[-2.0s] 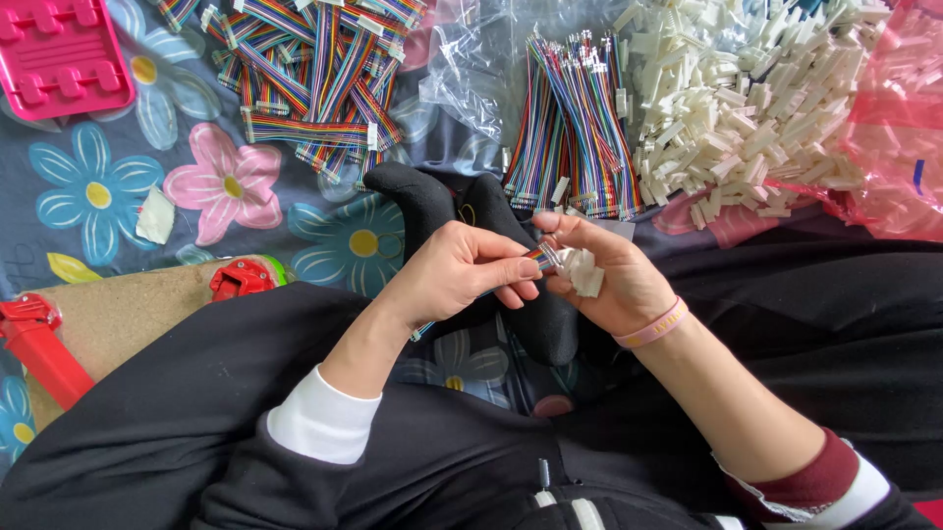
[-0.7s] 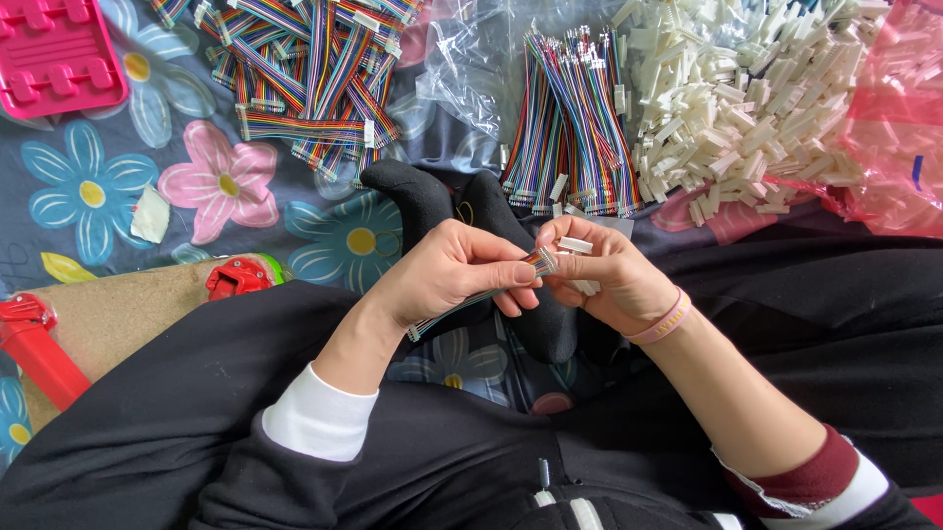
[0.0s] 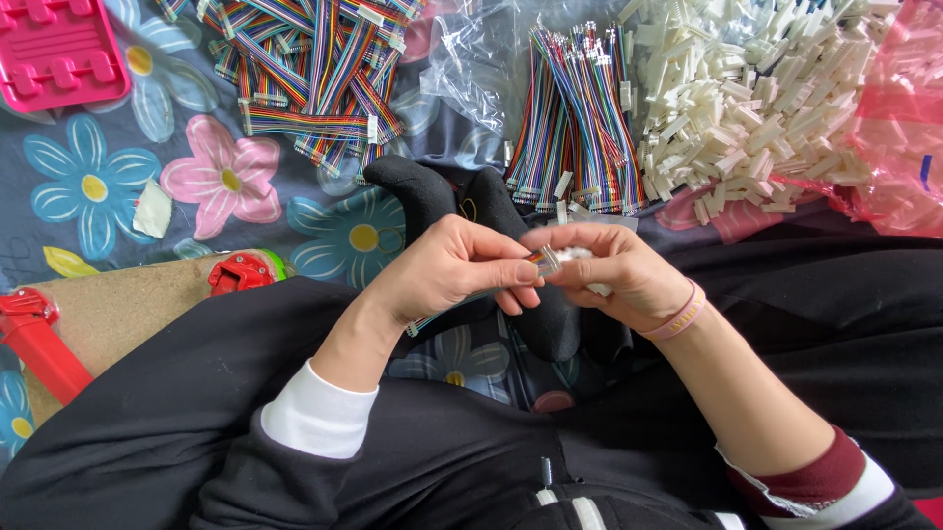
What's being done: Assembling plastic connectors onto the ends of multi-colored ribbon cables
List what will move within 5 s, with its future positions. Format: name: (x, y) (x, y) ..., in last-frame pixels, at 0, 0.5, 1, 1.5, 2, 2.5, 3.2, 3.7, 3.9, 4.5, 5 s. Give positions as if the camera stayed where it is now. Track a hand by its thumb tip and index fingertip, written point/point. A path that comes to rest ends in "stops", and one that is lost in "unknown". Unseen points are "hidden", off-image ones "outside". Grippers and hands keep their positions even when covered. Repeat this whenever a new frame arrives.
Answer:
rainbow ribbon cable: (479, 294) (489, 312) (475, 307) (467, 312) (462, 309) (459, 309) (458, 304) (453, 292) (447, 289) (449, 282) (450, 277)
handful of white plastic connectors: (582, 268) (581, 271) (587, 274) (603, 269) (603, 271) (599, 271) (582, 260) (578, 264) (576, 269) (583, 260) (585, 259)
white plastic connector: (561, 255) (535, 262) (536, 267) (550, 262) (551, 266) (545, 268) (536, 268) (533, 267) (533, 270) (539, 266) (541, 264)
left hand: (540, 279)/(548, 279) (550, 312)/(554, 313) (541, 299)/(549, 299) (539, 298)/(543, 303) (533, 291)/(535, 297) (530, 297)/(528, 302) (523, 291)/(529, 299) (509, 280)/(521, 296) (515, 280)/(521, 299) (507, 255)/(507, 273) (516, 250)/(499, 266)
right hand: (547, 274)/(529, 247) (542, 276)/(534, 266) (545, 288)/(539, 280) (560, 272)/(552, 266) (564, 273)/(551, 264) (560, 275)/(548, 268) (540, 274)/(542, 267) (531, 273)/(537, 265) (523, 268)/(531, 260) (536, 266)/(540, 263) (538, 265)/(542, 262)

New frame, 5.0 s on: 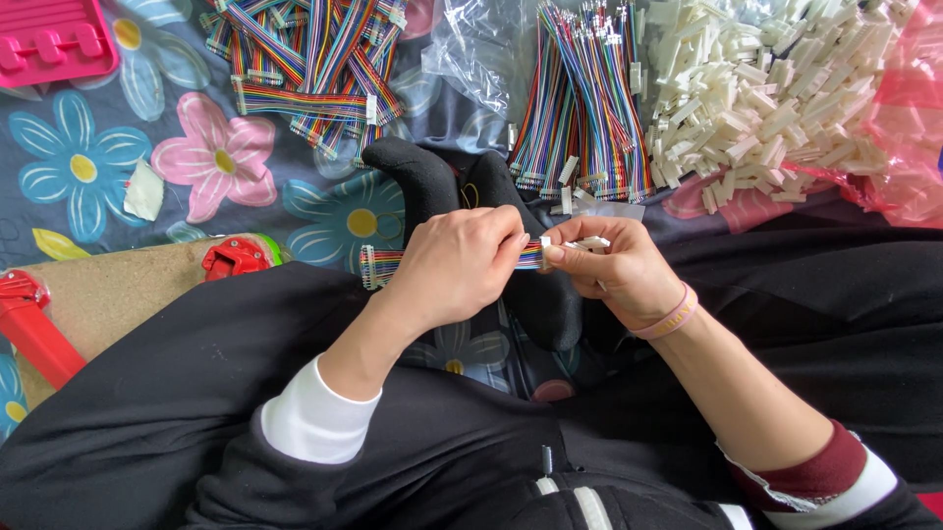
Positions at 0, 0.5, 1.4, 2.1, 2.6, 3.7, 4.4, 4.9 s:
rainbow ribbon cable: (454, 262) (458, 263) (456, 263) (342, 10) stops
rainbow ribbon cable: hidden hidden hidden hidden (565, 99) (583, 160) (508, 179) (485, 193)
handful of white plastic connectors: (591, 246) (592, 245) (593, 247) (677, 190) (637, 180) hidden hidden hidden
white plastic connector: (545, 250) (545, 249) (543, 244) outside hidden hidden hidden hidden
left hand: (520, 236)/(502, 252) (527, 246)/(516, 257) (523, 250)/(525, 269) (592, 155)/(547, 157) (536, 119)/(522, 140) (576, 249)/(582, 236) (549, 219)/(559, 221) (500, 171)/(517, 174)
right hand: (542, 252)/(546, 248) (543, 246)/(548, 245) (548, 240)/(550, 239) (637, 172)/(626, 194) (610, 168)/(611, 200) (570, 232)/(552, 258) (539, 259)/(547, 275) (530, 270)/(535, 279)

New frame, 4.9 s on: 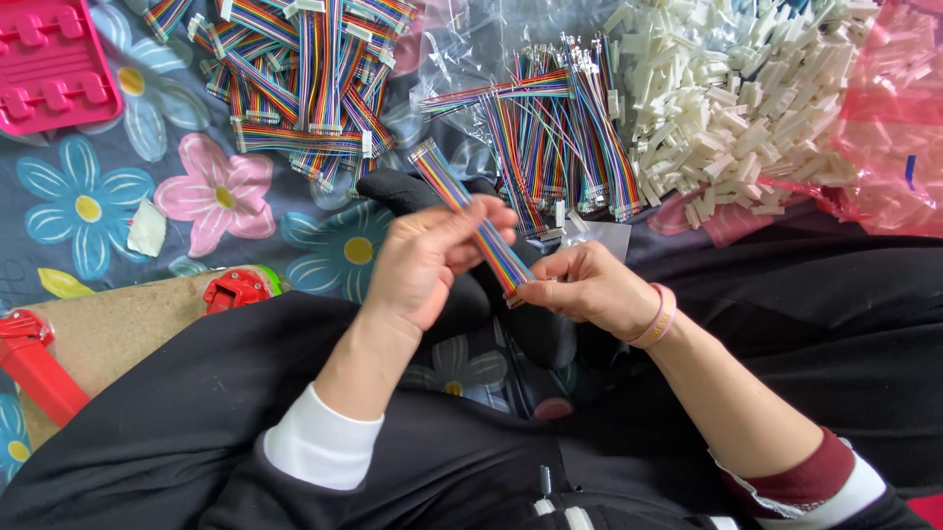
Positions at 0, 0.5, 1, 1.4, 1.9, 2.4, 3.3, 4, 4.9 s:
rainbow ribbon cable: (471, 221) (494, 311) (506, 327) (505, 322) (507, 326) (506, 329) (492, 314) (482, 304) (481, 307)
left hand: (483, 201)/(501, 202) (530, 251)/(534, 253) (551, 288)/(554, 284) (554, 283)/(551, 282) (557, 284)/(554, 286) (555, 287)/(554, 284) (549, 268)/(551, 276) (535, 277)/(541, 282) (535, 282)/(541, 289)
right hand: (518, 292)/(524, 301) (543, 226)/(527, 247) (521, 257)/(518, 251) (540, 239)/(529, 253) (542, 243)/(541, 259) (524, 249)/(526, 267) (544, 232)/(533, 242) (554, 253)/(535, 235) (552, 251)/(524, 237)

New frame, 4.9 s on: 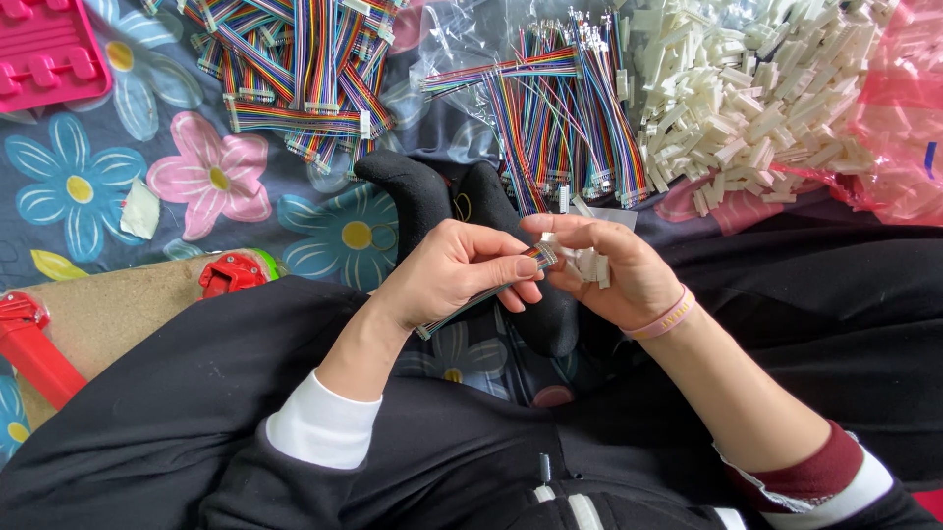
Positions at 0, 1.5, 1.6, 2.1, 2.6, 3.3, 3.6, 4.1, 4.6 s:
rainbow ribbon cable: (483, 294) (458, 305) (458, 306) (455, 306) (452, 310) (454, 311) (451, 313) (452, 308) (443, 303)
handful of white plastic connectors: (589, 265) (595, 281) (595, 282) (591, 281) (582, 272) (577, 266) (576, 268) (572, 266) (567, 273)
white plastic connector: (548, 240) (537, 264) (536, 266) (532, 267) (527, 269) (527, 275) (529, 277) (524, 272) (519, 278)
left hand: (540, 269)/(545, 276) (522, 287)/(522, 295) (521, 292)/(522, 299) (520, 293)/(521, 300) (516, 296)/(517, 304) (515, 299)/(518, 304) (515, 302)/(520, 307) (516, 294)/(521, 302) (510, 295)/(517, 309)
right hand: (557, 238)/(529, 223) (552, 271)/(537, 258) (551, 273)/(536, 261) (546, 277)/(530, 259) (538, 277)/(527, 265) (532, 284)/(531, 271) (533, 282)/(535, 275) (527, 277)/(531, 269) (516, 281)/(520, 269)

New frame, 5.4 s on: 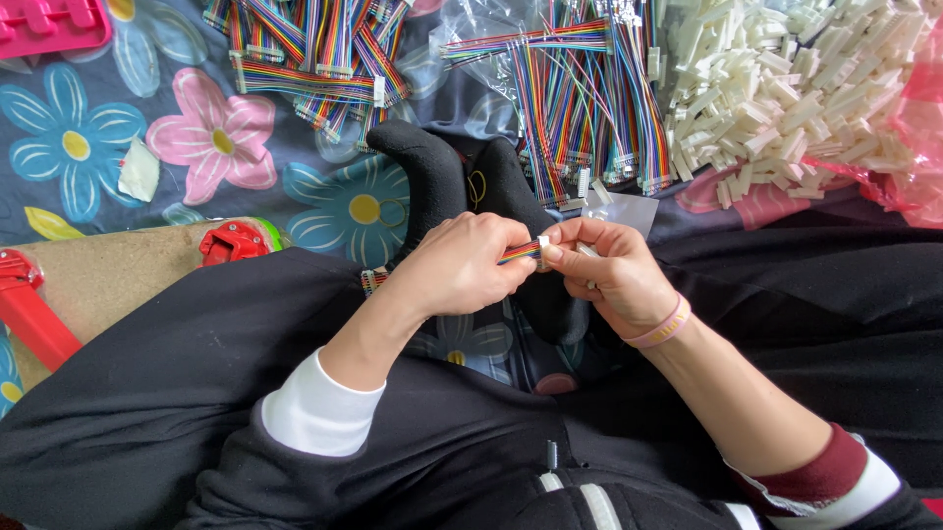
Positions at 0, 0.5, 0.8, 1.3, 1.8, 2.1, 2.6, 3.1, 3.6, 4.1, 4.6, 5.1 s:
rainbow ribbon cable: (457, 268) (459, 259) (309, 39) stops
rainbow ribbon cable: hidden hidden hidden (551, 174) (536, 252) (549, 237) (539, 171) (497, 179) (488, 199) (527, 288) stops
rainbow ribbon cable: (526, 41) (526, 41) (526, 41) (526, 41) (520, 95) (544, 79) hidden hidden hidden hidden hidden hidden
handful of white plastic connectors: (586, 256) (587, 250) (595, 203) (602, 276) (621, 298) (628, 291) (614, 238) (591, 249) (583, 265) (626, 219) stops
white plastic connector: (544, 249) (542, 243) (441, 160) outside stops
left hand: (528, 259)/(516, 276) (527, 254)/(519, 274) (388, 104)/(336, 4) (554, 181)/(578, 183) (492, 143)/(505, 119) (521, 191)/(537, 211) (578, 223)/(589, 210) (504, 142)/(519, 132) (459, 115)/(481, 109) (576, 238)/(577, 247) (567, 244)/(566, 259) (571, 234)/(570, 252)
right hand: (539, 248)/(545, 242) (545, 245)/(546, 242) (565, 193)/(569, 188) (555, 235)/(562, 256) (560, 340)/(603, 354) (583, 322)/(575, 342) (555, 241)/(566, 253) (536, 259)/(546, 268) (521, 280)/(525, 286) (571, 202)/(564, 203) (558, 222)/(558, 212) (550, 218)/(554, 208)

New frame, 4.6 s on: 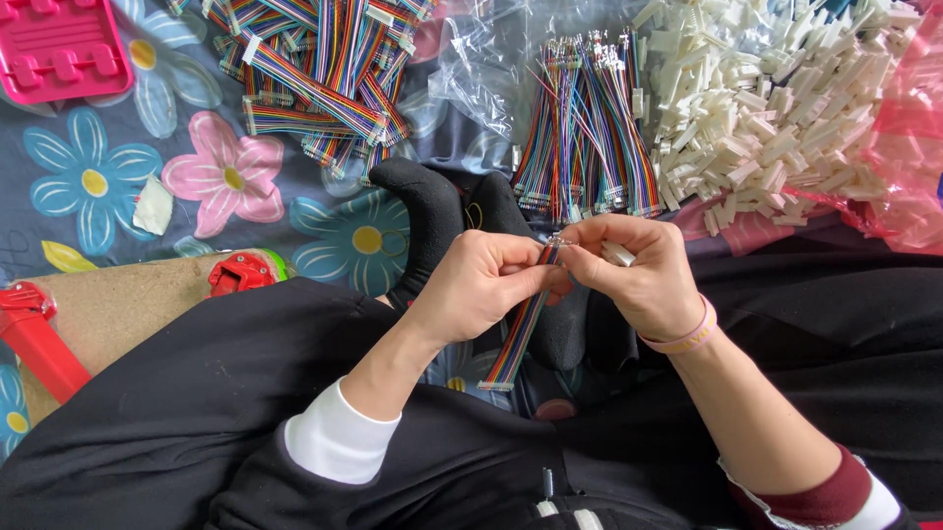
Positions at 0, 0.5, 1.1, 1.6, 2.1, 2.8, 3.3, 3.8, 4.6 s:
rainbow ribbon cable: (523, 317) (522, 314) (522, 320) (525, 324) (525, 326) (529, 325) (522, 332) (515, 296) (487, 280)
handful of white plastic connectors: (616, 253) (615, 254) (616, 256) (619, 260) (622, 258) (625, 257) (620, 262) (629, 257) (595, 267)
left hand: (561, 275)/(560, 290) (564, 266)/(563, 283) (569, 273)/(566, 290) (574, 276)/(573, 280) (574, 280)/(578, 277) (577, 280)/(576, 278) (576, 282)/(576, 287) (571, 257)/(576, 273) (549, 245)/(557, 250)
right hand: (551, 255)/(552, 244) (543, 251)/(547, 241) (552, 250)/(551, 243) (566, 250)/(564, 247) (561, 239)/(557, 242) (563, 229)/(565, 257) (542, 246)/(543, 248) (571, 220)/(565, 227) (574, 237)/(550, 225)

